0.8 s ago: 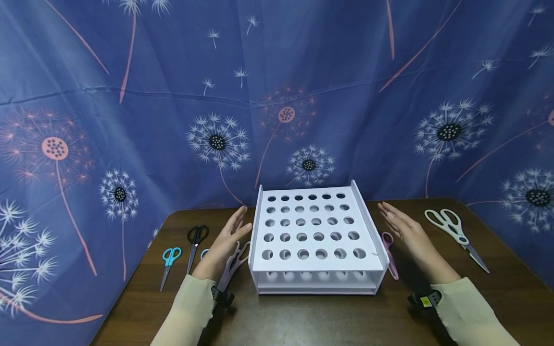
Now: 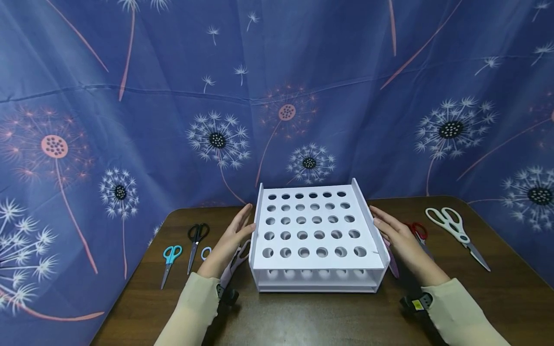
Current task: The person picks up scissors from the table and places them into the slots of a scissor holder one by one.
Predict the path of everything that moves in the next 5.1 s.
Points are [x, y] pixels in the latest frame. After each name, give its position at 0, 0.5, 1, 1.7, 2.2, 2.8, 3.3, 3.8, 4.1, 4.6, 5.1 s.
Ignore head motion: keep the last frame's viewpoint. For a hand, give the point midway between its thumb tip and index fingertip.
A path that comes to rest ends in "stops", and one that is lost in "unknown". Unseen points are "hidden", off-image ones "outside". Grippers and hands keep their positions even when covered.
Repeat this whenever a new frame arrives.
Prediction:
right hand: [380, 214] [378, 214] [378, 214] [378, 214] [385, 209] [401, 211] [414, 211] [422, 212] [428, 211] [440, 211] [448, 214]

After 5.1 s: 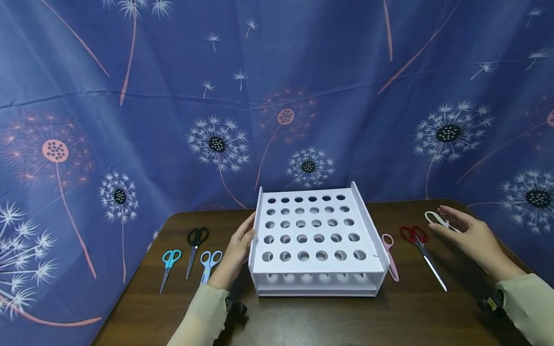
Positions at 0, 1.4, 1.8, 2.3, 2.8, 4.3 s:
right hand: [446, 216] [459, 216] [459, 216] [458, 215] [461, 216] [475, 217]

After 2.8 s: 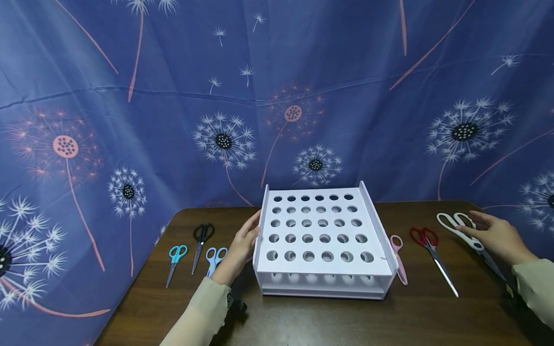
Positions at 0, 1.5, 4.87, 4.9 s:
large white-handled scissors: [471, 239] [471, 239] [468, 227] [468, 227]
right hand: [476, 219] [491, 221] [493, 211] [493, 211]

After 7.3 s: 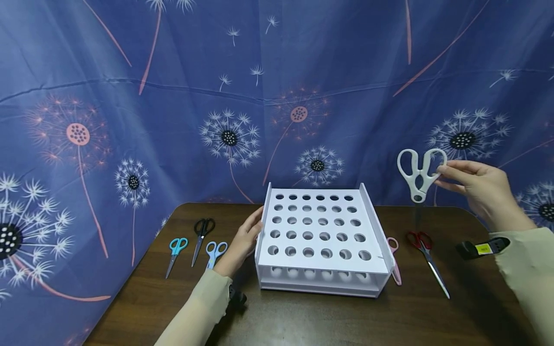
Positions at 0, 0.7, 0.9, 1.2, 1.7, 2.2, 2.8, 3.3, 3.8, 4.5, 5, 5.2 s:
large white-handled scissors: hidden [407, 174] [403, 171] [396, 168] [380, 168] [372, 162] [363, 158] [351, 158] [339, 156] [320, 158] [309, 158] [307, 160]

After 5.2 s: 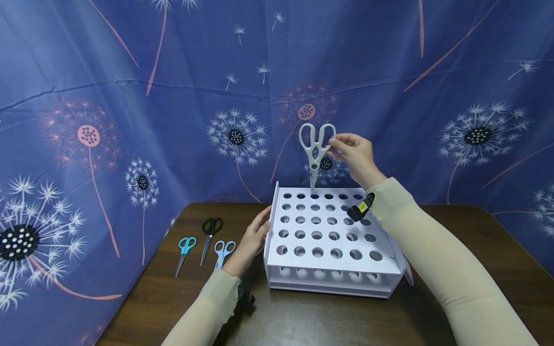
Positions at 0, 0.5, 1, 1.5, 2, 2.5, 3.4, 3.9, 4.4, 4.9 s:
large white-handled scissors: [315, 159] [306, 164] [303, 171] [303, 176] [302, 179] [301, 184] [299, 188] stops
right hand: [336, 137] [326, 143] [322, 149] [321, 157] [320, 161] [320, 164] [316, 170] stops

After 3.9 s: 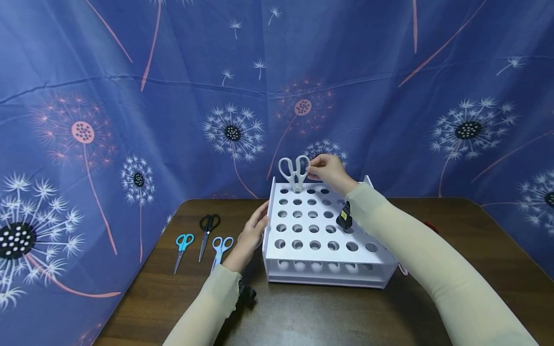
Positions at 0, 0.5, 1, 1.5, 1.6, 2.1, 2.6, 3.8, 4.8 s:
right hand: [313, 167] [313, 169] [313, 169] [313, 168] [313, 168] [316, 163] [335, 157] [368, 155] [385, 155]

